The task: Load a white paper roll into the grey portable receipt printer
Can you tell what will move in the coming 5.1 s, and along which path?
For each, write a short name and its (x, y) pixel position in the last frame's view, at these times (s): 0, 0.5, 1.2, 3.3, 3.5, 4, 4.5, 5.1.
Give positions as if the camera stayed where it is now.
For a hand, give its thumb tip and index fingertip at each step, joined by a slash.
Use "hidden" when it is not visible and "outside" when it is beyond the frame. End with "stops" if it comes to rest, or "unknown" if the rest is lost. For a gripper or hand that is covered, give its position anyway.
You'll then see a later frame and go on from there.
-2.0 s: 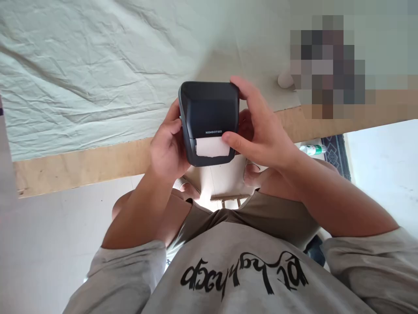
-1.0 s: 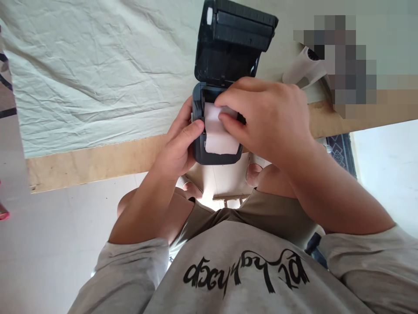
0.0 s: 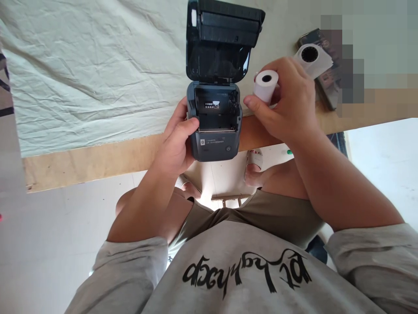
white paper roll with narrow core: (265, 88) (252, 89) (252, 89) (252, 89) (252, 89) (252, 89) (252, 89) hidden
white paper roll with wide black core: (308, 61) (308, 61) (279, 87) hidden (225, 110) (217, 122) (221, 124) hidden
left hand: (196, 115)/(204, 98) (197, 116)/(204, 100) (195, 113)/(204, 99) (197, 116)/(204, 101) (198, 113)/(206, 102) (193, 126)/(196, 93) (211, 151)/(194, 85) (211, 135)/(208, 104)
right hand: (243, 102)/(259, 86) (299, 74)/(322, 25) (270, 101)/(267, 75) unknown

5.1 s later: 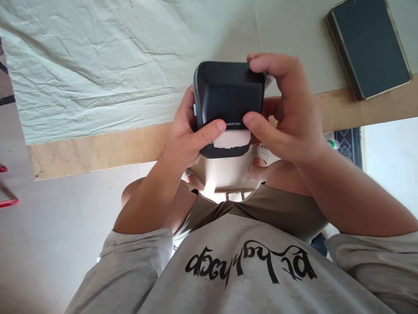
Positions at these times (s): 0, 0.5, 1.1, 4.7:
left hand: (223, 125)/(220, 89) (221, 117)/(218, 94) (221, 115)/(219, 96) (210, 95)/(219, 91)
right hand: (246, 120)/(248, 72) (239, 126)/(242, 73) (239, 123)/(241, 74) (379, 20)/(360, 24)

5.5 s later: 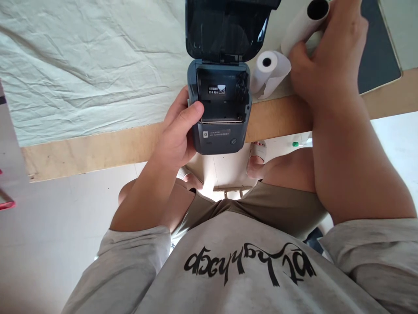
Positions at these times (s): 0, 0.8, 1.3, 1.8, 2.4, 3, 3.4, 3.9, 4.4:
white paper roll with narrow core: (265, 72) (266, 72) (263, 76) (254, 72) (226, 91) (220, 109) (223, 112) (224, 115) hidden
left hand: (203, 95)/(213, 90) (202, 96)/(212, 91) (200, 98)/(211, 92) (204, 95)/(213, 91) (202, 97)/(212, 91) (204, 104)/(206, 77) (218, 130)/(202, 69) (219, 134)/(203, 70) (218, 143)/(204, 72)
right hand: (301, 60)/outside (257, 89)/(255, 60) (254, 95)/(252, 60) (253, 97)/(256, 68) (237, 102)/(226, 92) (228, 123)/(224, 126) (262, 93)/(278, 32) (284, 70)/(282, 27) (253, 96)/(247, 58)

